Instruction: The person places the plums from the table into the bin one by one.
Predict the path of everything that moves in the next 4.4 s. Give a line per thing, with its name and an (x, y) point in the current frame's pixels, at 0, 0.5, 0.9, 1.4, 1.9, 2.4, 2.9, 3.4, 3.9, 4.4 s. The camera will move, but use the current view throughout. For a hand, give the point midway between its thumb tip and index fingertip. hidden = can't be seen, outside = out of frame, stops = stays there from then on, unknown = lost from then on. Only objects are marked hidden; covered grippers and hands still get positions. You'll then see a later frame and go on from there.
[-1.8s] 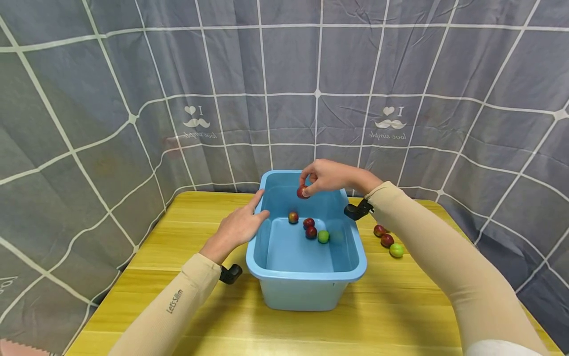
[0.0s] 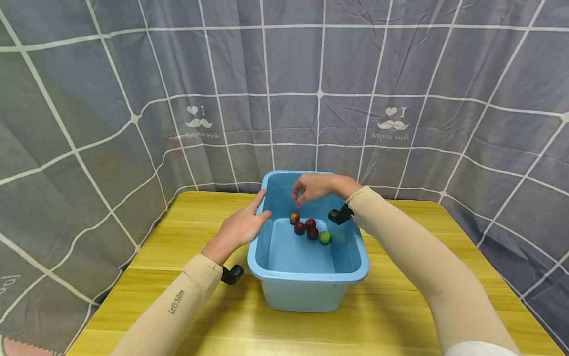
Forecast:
right hand: (292, 205) (305, 205) (320, 206) (339, 209) (358, 214) (373, 222) (388, 229) (397, 238) (403, 243) (403, 248)

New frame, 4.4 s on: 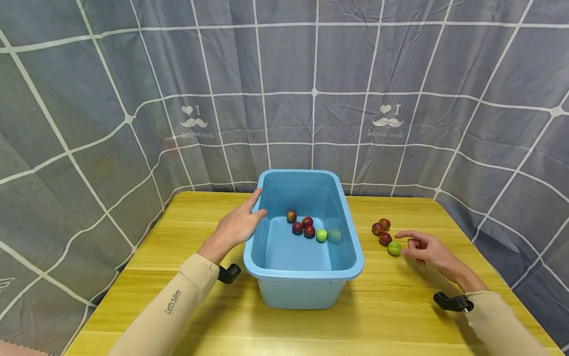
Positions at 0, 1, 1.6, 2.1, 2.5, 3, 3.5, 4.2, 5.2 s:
green plum: (395, 248) (395, 248) (394, 249) (394, 249) (393, 248) (390, 243) (384, 235) (376, 220) (360, 199)
right hand: (398, 245) (396, 248) (395, 248) (395, 248) (395, 248) (391, 243) (386, 233) (378, 218) (362, 200)

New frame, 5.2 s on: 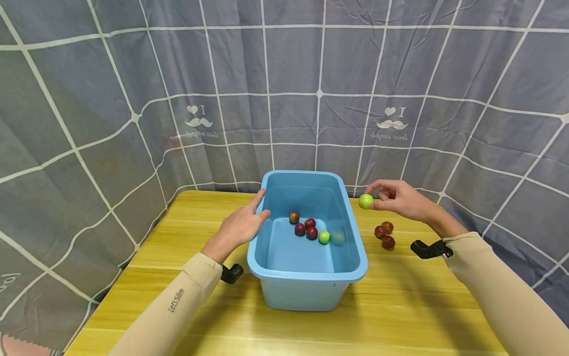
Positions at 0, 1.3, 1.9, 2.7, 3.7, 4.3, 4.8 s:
green plum: (365, 201) (337, 197) (318, 198) (295, 209) (295, 242) stops
right hand: (366, 202) (335, 196) (315, 197) (292, 209) (291, 214) (311, 205) (339, 195)

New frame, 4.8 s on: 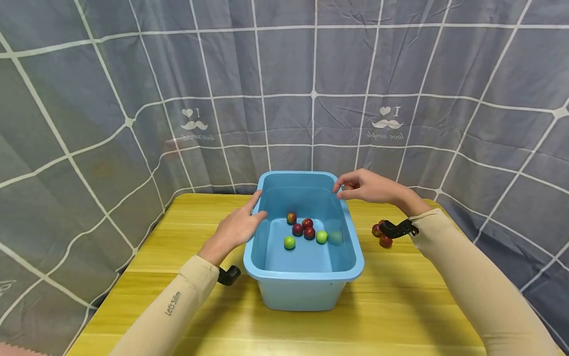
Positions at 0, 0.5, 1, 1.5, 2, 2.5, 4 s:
right hand: (334, 196) (358, 195) (372, 202) (379, 215) (384, 223) (385, 232) (382, 239)

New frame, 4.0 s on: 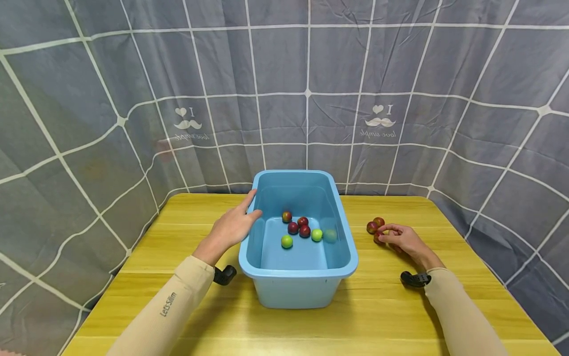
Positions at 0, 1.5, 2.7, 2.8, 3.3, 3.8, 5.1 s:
dark red plum: (379, 237) (377, 234) (370, 210) (369, 207) (358, 196) (342, 188) (299, 196)
right hand: (376, 235) (377, 231) (369, 208) (368, 205) (358, 194) (341, 187) (294, 199)

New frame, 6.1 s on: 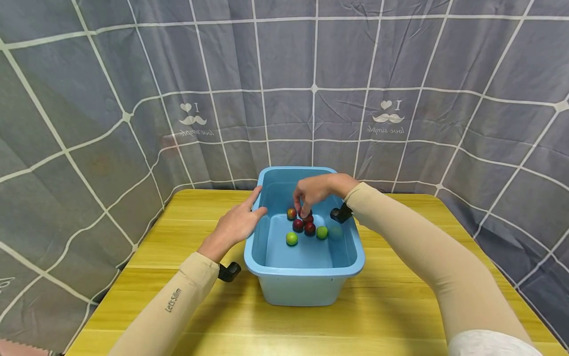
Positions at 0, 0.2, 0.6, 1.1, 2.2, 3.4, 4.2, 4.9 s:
dark red plum: (302, 212) (295, 249) stops
right hand: (298, 215) (300, 217) (302, 212) (311, 200) (359, 177) (380, 198) (386, 211) (384, 216)

